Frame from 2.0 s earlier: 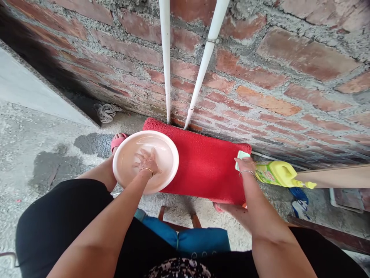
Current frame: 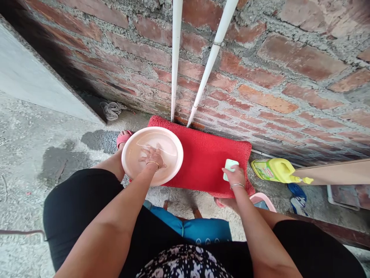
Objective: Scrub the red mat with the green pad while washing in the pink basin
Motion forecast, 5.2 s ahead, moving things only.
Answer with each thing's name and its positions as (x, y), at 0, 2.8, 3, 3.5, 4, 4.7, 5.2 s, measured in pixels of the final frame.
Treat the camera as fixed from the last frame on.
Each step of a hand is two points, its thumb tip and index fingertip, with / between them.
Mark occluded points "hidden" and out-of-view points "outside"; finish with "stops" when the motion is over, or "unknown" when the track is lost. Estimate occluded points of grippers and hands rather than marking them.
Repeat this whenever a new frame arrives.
pale green scrubbing pad: hidden (250, 183) (231, 173) (221, 165) (223, 163) (209, 153) (256, 177)

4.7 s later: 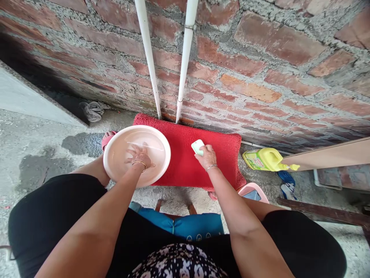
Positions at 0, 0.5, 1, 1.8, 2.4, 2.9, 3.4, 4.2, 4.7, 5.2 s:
pale green scrubbing pad: (199, 148) (246, 168) (176, 164) (220, 168) (190, 161) (210, 171) (173, 177) (167, 183) (171, 180) (172, 175)
right hand: (197, 155)/(199, 150) (237, 168)/(243, 169) (170, 167)/(176, 165) (213, 169)/(219, 169) (184, 164)/(189, 161) (203, 174)/(209, 174) (169, 185)/(172, 180) (168, 191)/(168, 185) (173, 188)/(173, 181) (173, 182)/(174, 176)

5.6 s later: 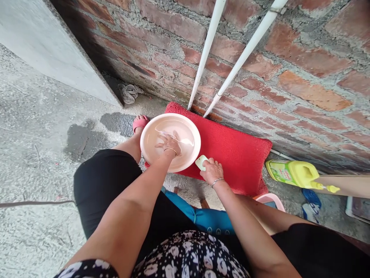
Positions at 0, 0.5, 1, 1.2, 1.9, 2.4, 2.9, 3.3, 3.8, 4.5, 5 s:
pale green scrubbing pad: (202, 164) (205, 159) (206, 157) (201, 152) (211, 152) (205, 148) (210, 155) (219, 159) (230, 167) (241, 171) (209, 148)
right hand: (201, 171)/(203, 166) (205, 167)/(206, 162) (205, 164)/(206, 160) (198, 158)/(200, 154) (208, 158)/(210, 154) (200, 152)/(204, 150) (204, 157)/(208, 157) (214, 163)/(218, 161) (223, 170)/(228, 170) (234, 171)/(238, 172) (206, 154)/(209, 151)

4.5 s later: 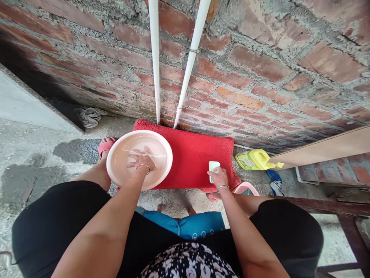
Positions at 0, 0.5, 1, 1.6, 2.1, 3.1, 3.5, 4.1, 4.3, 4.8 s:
pale green scrubbing pad: (214, 170) (183, 156) (230, 169) (177, 134) (239, 152) (214, 145) (232, 157) (179, 154) (204, 156) (201, 161)
right hand: (209, 172)/(213, 172) (181, 163)/(184, 159) (222, 166)/(225, 168) (179, 140)/(178, 137) (233, 153)/(237, 152) (210, 151)/(212, 149) (224, 156)/(228, 157) (177, 161)/(179, 157) (201, 162)/(204, 159) (196, 164)/(200, 163)

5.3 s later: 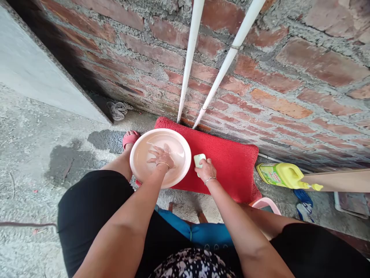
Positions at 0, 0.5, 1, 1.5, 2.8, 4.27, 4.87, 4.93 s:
pale green scrubbing pad: (200, 161) (198, 162) (196, 160) (194, 163) (204, 173) (219, 182) (194, 158) (196, 158)
left hand: (175, 167)/(165, 144) (175, 167)/(165, 144) (175, 167)/(164, 144) (177, 166)/(164, 145) (175, 166)/(165, 144) (175, 173)/(171, 158) (173, 171)/(169, 151) (173, 170)/(168, 151)
right hand: (195, 168)/(199, 165) (193, 168)/(197, 165) (191, 166)/(194, 164) (189, 168)/(192, 166) (198, 178)/(202, 175) (216, 186)/(218, 185) (191, 164)/(193, 161) (193, 164)/(195, 161)

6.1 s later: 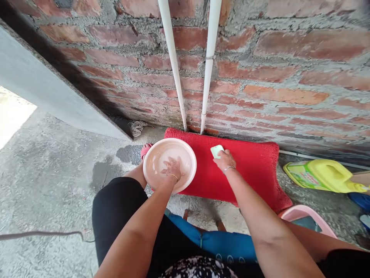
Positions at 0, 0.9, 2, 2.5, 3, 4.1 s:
pale green scrubbing pad: (218, 153) (209, 142) (208, 140) (249, 150) (224, 153) (264, 172)
right hand: (215, 160)/(217, 156) (207, 149)/(209, 145) (204, 147)/(207, 143) (241, 155)/(248, 152) (219, 159)/(222, 155) (256, 174)/(263, 173)

